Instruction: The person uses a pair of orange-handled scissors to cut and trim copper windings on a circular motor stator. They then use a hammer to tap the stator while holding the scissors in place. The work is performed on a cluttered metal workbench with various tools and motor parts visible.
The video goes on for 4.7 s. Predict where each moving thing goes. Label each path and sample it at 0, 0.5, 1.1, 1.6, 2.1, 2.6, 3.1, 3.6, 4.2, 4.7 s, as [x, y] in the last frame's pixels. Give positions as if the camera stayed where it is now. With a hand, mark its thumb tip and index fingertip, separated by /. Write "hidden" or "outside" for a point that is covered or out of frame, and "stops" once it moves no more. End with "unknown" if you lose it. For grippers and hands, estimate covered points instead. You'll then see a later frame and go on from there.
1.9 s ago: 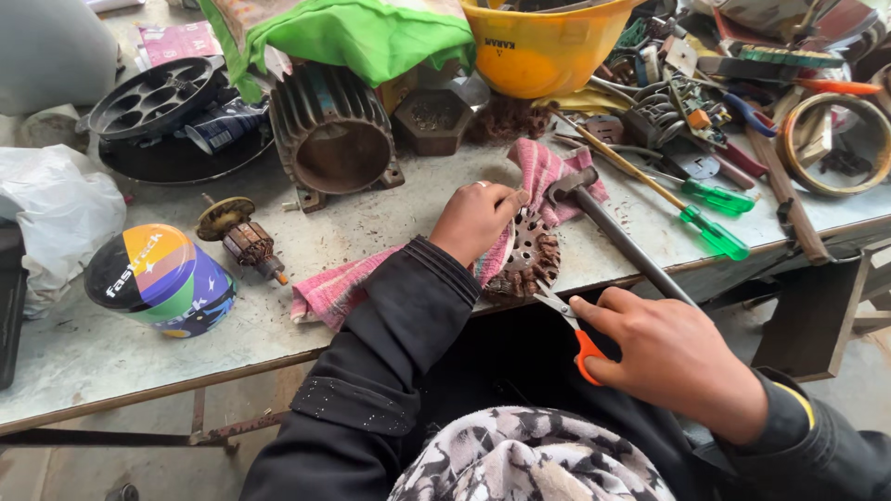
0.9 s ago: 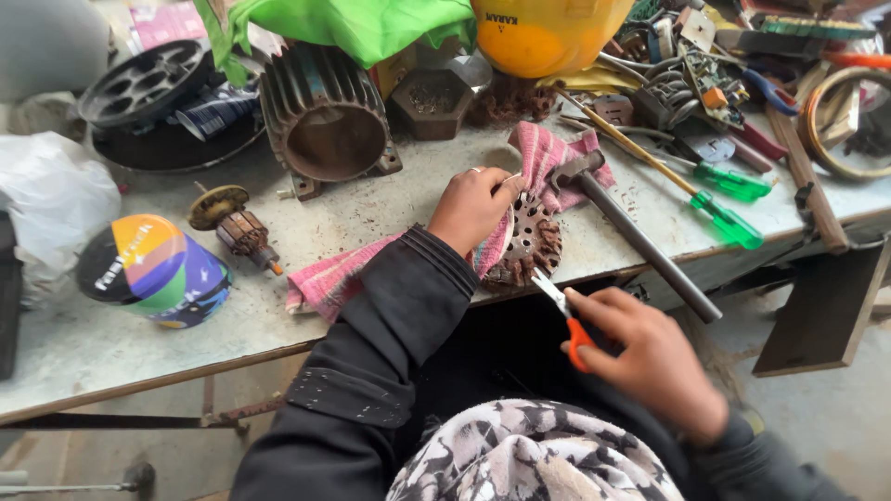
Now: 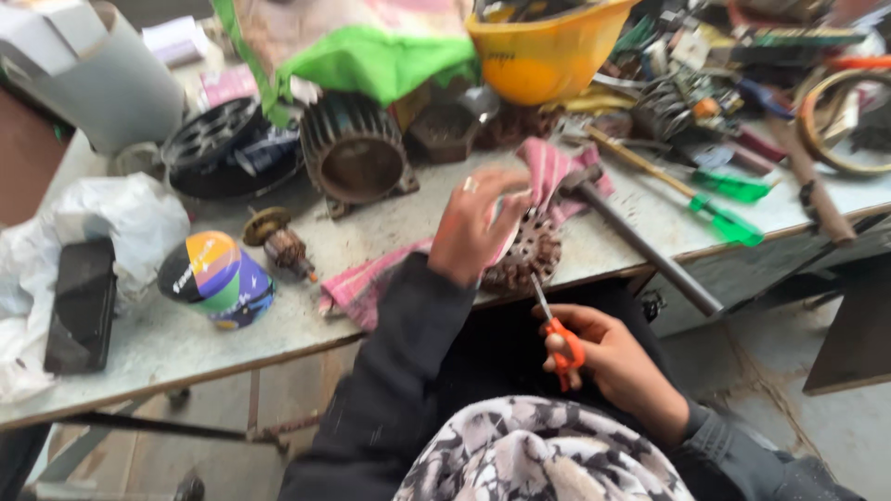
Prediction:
orange-handled scissors: [554, 328] [583, 350] [565, 395] [616, 364] outside [611, 220] [686, 170] [545, 298] [592, 293] [584, 296]
round motor stator with copper windings: [523, 249] [523, 249] [516, 234] [502, 219] [498, 223] [502, 218] [510, 208] [499, 200] [499, 200] [509, 210]
pink striped cloth: [494, 244] [474, 229] [495, 186] [489, 176] [442, 221] [450, 187] [444, 183] [427, 196] [427, 196] [460, 243]
metal claw hammer: [640, 242] [640, 242] [640, 242] [636, 223] [617, 218] [593, 192] [656, 186] [675, 202] stops
left hand: [529, 204]/[525, 182] [496, 241]/[491, 214] [516, 208]/[504, 166] [500, 193]/[452, 200] [409, 191]/[401, 181] [487, 272]/[496, 181] [544, 248]/[481, 178] [558, 295]/[565, 273] [531, 271]/[527, 262] [519, 216]/[500, 165]
right hand: [553, 337]/[538, 310] [587, 377]/[565, 329] [602, 435]/[579, 409] [621, 384]/[610, 361] [708, 331]/[729, 295] [601, 219]/[614, 201] [668, 180]/[678, 163] [556, 329]/[557, 287] [589, 311]/[590, 284] [587, 307]/[587, 288]

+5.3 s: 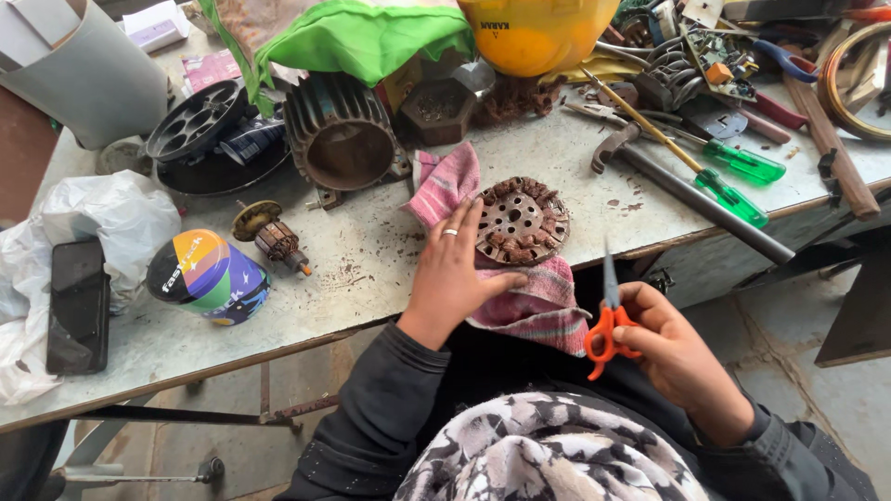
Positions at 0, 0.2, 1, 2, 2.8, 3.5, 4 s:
orange-handled scissors: [610, 312] [594, 334] [601, 320] [593, 311] [596, 308] [595, 295] [591, 299]
left hand: [525, 282]/[472, 197] [552, 279]/[486, 201] [570, 211]/[562, 187] [564, 204]/[547, 189] [564, 205]/[549, 187] [563, 196]/[548, 181] [562, 196]/[548, 182]
right hand: [621, 332]/[609, 306] [607, 343]/[592, 311] [601, 338]/[589, 290] [584, 315]/[566, 271] [588, 313]/[570, 271] [587, 300]/[572, 263] [584, 303]/[569, 263]

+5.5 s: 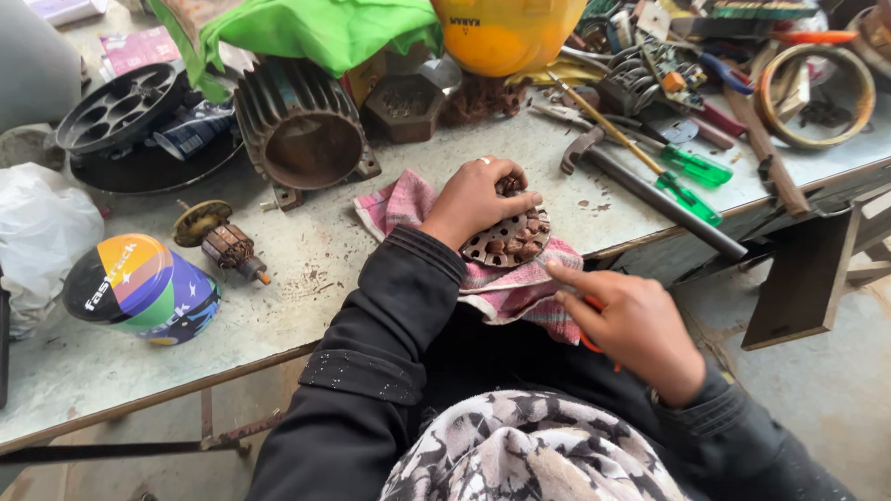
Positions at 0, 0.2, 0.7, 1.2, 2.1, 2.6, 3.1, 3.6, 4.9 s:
orange-handled scissors: [583, 303] [582, 297] [579, 288] [568, 282] [567, 277] [596, 322] [605, 305] [594, 312] [638, 333]
left hand: [538, 201]/[518, 187] [539, 198]/[519, 184] [538, 199]/[519, 184] [538, 198]/[520, 183] [525, 179]/[505, 172] [524, 150]/[506, 121] [606, 331]/[600, 305] [599, 338]/[584, 318] [555, 459]/[568, 434]
right hand: [557, 295]/[547, 262] [557, 296]/[547, 262] [564, 289]/[548, 255] [546, 280]/[561, 279] [559, 258]/[553, 276] [608, 329]/[579, 306] [615, 332]/[627, 282] [602, 349]/[597, 290] [643, 364]/[610, 327]

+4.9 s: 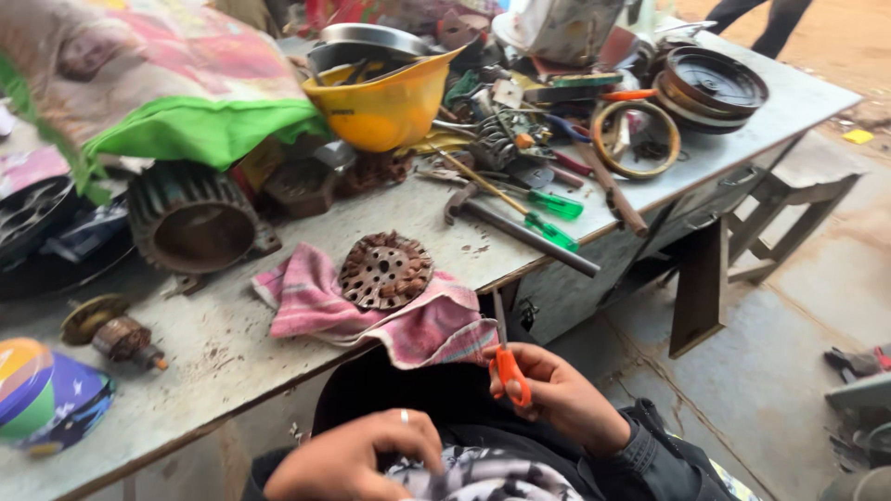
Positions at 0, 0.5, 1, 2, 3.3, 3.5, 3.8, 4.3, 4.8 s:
orange-handled scissors: [505, 355] [545, 336] [494, 327] [450, 313] [436, 311] [439, 313] [439, 317] [442, 310] [442, 320]
left hand: [425, 488]/[439, 461] outside outside [383, 225]/[382, 222] [385, 228]/[382, 226] [395, 236]/[376, 209] [397, 310]/[373, 221] [399, 313]/[376, 225] [395, 319]/[377, 228]
right hand: [510, 382]/[486, 354] [547, 365]/[525, 332] [496, 340]/[485, 312] [460, 347]/[460, 303] [442, 327]/[442, 331] [445, 328]/[448, 334] [442, 332]/[442, 339] [449, 311]/[443, 334] [443, 343]/[444, 337]

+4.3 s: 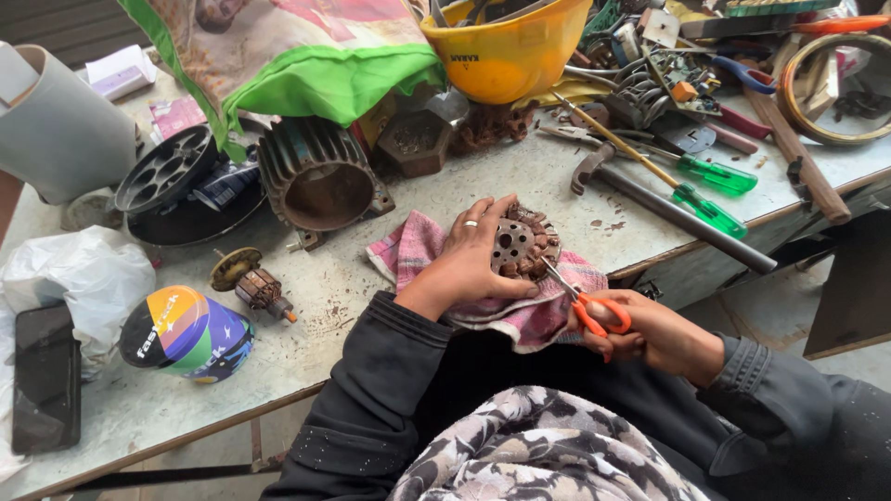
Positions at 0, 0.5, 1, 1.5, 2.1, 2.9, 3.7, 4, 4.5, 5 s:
orange-handled scissors: [581, 299] [580, 310] [599, 339] [591, 333] [570, 320] [578, 315] [549, 314] [594, 400] [607, 343] [605, 314]
left hand: [531, 296]/[510, 196] [527, 303]/[513, 201] [527, 303]/[512, 202] [527, 305]/[510, 203] [528, 304]/[505, 199] [526, 303]/[508, 200] [557, 322]/[563, 308] [586, 408]/[597, 390] [559, 318]/[544, 254] [540, 211]/[524, 201]
right hand: [591, 302]/[578, 325] [582, 337]/[578, 327] [592, 381]/[595, 331] [582, 379]/[594, 324] [565, 353]/[568, 333] [580, 340]/[572, 328] [587, 379]/[596, 318] [617, 399]/[590, 377] [612, 388]/[606, 340] [615, 347]/[606, 299]

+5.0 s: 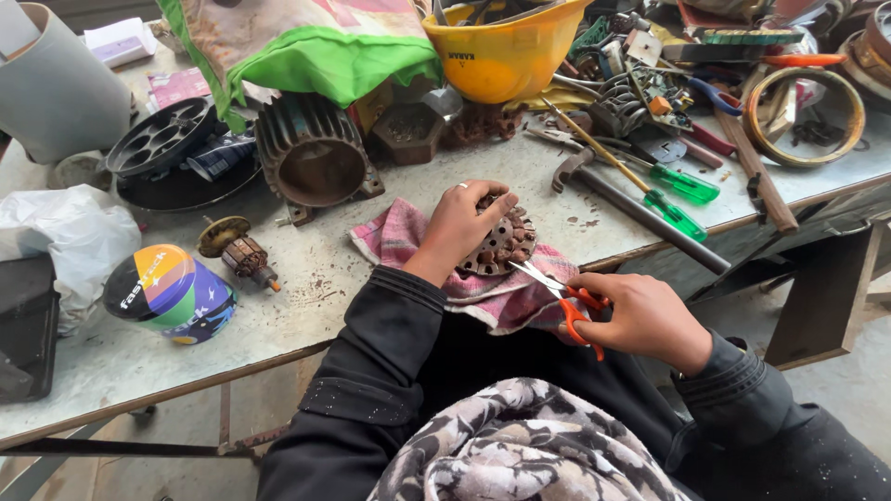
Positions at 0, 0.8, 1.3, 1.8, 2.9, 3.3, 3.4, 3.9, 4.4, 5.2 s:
orange-handled scissors: [567, 296] [556, 284] [563, 278] [559, 292] [552, 293] [558, 276] [556, 278] [527, 309] [519, 293] [491, 285]
left hand: [515, 198]/[501, 190] [504, 197]/[493, 190] [510, 202]/[498, 190] [508, 200]/[495, 187] [502, 202]/[490, 190] [500, 201]/[488, 188] [500, 201]/[487, 188] [499, 201]/[486, 185] [498, 222]/[461, 179] [503, 306]/[484, 270]
right hand: [573, 327]/[569, 284] [561, 316]/[559, 277] [577, 291]/[552, 299] [567, 296]/[555, 302] [548, 309]/[541, 302] [572, 275]/[546, 301] [576, 272]/[545, 301] [519, 320]/[516, 306] [508, 299]/[503, 308] [492, 304]/[483, 292]

